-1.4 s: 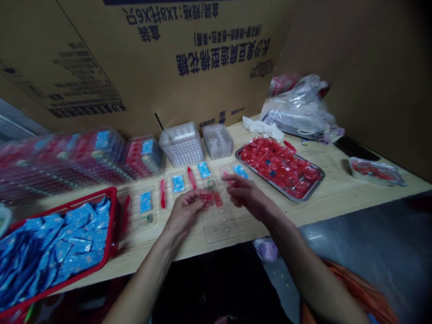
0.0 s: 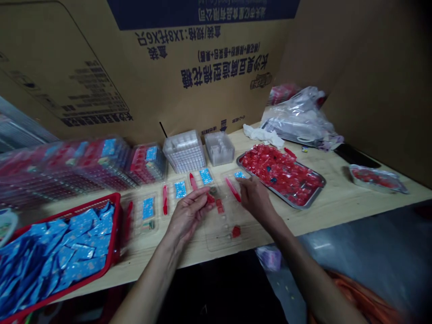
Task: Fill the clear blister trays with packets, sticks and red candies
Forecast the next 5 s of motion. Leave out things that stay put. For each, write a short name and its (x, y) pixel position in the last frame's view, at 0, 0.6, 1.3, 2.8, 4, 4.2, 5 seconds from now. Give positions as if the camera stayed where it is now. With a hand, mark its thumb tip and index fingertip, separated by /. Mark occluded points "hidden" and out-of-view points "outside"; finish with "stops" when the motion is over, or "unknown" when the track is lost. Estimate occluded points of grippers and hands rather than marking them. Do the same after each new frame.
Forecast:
red wrapped candy: (210, 202) (213, 202) (213, 203) (229, 218) (231, 214) (226, 211) (225, 217)
red wrapped candy: (236, 231) (236, 231) hidden hidden hidden hidden (213, 219)
left hand: (211, 197)/(209, 190) (215, 200)/(214, 193) (216, 202)/(212, 200) (228, 219)/(232, 217) (235, 216)/(234, 207) (231, 213)/(226, 205) (213, 221)/(218, 213)
right hand: (241, 187)/(233, 184) (217, 203)/(216, 204) (219, 205)/(216, 207) (239, 219)/(233, 221) (233, 214)/(233, 211) (228, 213)/(229, 212) (237, 225)/(228, 222)

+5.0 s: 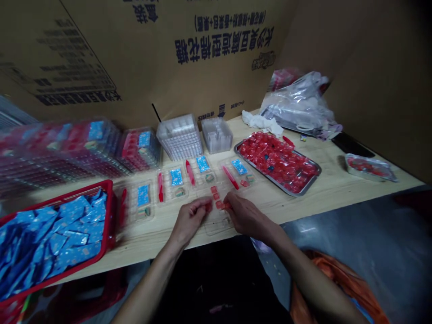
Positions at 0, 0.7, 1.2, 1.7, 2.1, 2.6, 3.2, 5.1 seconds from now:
clear blister tray: (218, 210) (216, 206) (219, 203) (218, 207) (218, 205) (213, 215) (207, 193) (239, 174)
red wrapped candy: (209, 206) (220, 212) (221, 212) (221, 213) (221, 212) (217, 225) hidden hidden
left hand: (209, 208)/(213, 201) (225, 223)/(231, 221) (222, 223)/(229, 221) (222, 227)/(227, 219) (219, 233)/(229, 220) (214, 248)/(223, 233) (191, 211)/(184, 192) (237, 176)/(229, 169)
right hand: (232, 212)/(224, 209) (238, 201)/(229, 195) (232, 210)/(224, 206) (234, 209)/(226, 206) (233, 209)/(225, 207) (269, 164)/(268, 158) (223, 212)/(214, 199) (255, 175)/(248, 166)

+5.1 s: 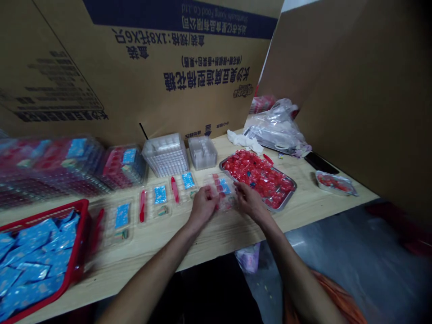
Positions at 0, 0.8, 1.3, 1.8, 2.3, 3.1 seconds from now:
clear blister tray: (223, 192) (193, 241) (191, 243) (192, 244) (189, 247) (221, 188)
left hand: (221, 193)/(214, 186) (170, 234)/(178, 225) (176, 221)/(181, 215) (180, 226)/(188, 224) (152, 258)/(171, 242) (216, 196)/(212, 191)
right hand: (238, 192)/(233, 183) (215, 211)/(213, 213) (199, 222)/(190, 217) (201, 227)/(192, 225) (222, 270)/(201, 252) (232, 174)/(229, 168)

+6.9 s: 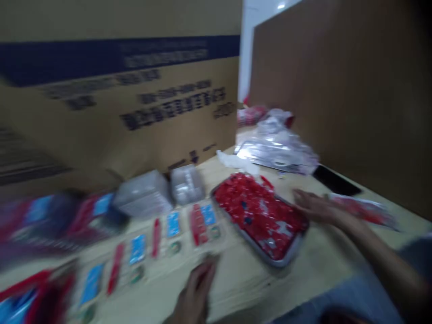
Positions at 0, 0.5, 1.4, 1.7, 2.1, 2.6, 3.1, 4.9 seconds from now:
red wrapped candy: hidden hidden outside outside (115, 323) (133, 317) (152, 311) (139, 310)
left hand: (201, 299)/(218, 268) (197, 301)/(204, 280) outside/(105, 313) outside/(109, 307) outside/(179, 306) (151, 318)/(164, 295) (148, 321)/(161, 289) (136, 321)/outside

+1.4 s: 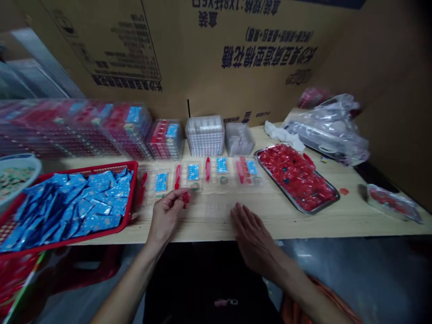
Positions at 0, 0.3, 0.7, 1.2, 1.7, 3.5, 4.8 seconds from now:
clear blister tray: (221, 216) (225, 227) (247, 212) (241, 211) (272, 209) stops
red wrapped candy: (185, 197) (190, 195) (201, 195) (215, 195) (230, 195) (221, 192) hidden
left hand: (186, 198)/(188, 190) (191, 194)/(192, 188) (221, 217)/(236, 205) (219, 203)/(228, 195) (235, 195)/(235, 187) (222, 195)/(225, 200) unknown
right hand: (247, 239)/(232, 213) (248, 245)/(229, 227) (255, 218)/(259, 205) (243, 222)/(233, 203) (232, 197)/(228, 197) (225, 194)/(225, 195) (230, 191)/(223, 183)

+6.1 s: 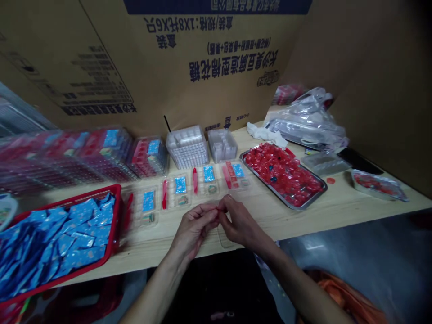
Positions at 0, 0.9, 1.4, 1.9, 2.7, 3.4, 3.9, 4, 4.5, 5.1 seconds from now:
red wrapped candy: hidden hidden hidden hidden (230, 193) (219, 199) (213, 202) (209, 201) (220, 211) (227, 204)
left hand: (218, 211)/(215, 209) (217, 204)/(221, 205) (213, 210)/(221, 205) (210, 209)/(222, 198) (233, 192)/(231, 188) (222, 199)/(219, 194) (213, 200)/(215, 196) (210, 201)/(210, 197) (221, 212)/(226, 213) (230, 207)/(229, 205)
right hand: (222, 214)/(219, 212) (228, 231)/(219, 222) (235, 220)/(224, 209) (286, 176)/(281, 168) (234, 193)/(230, 191) (223, 199)/(220, 199) (225, 202)/(220, 197) (228, 202)/(224, 196) (230, 207)/(225, 202) (239, 196)/(231, 190)

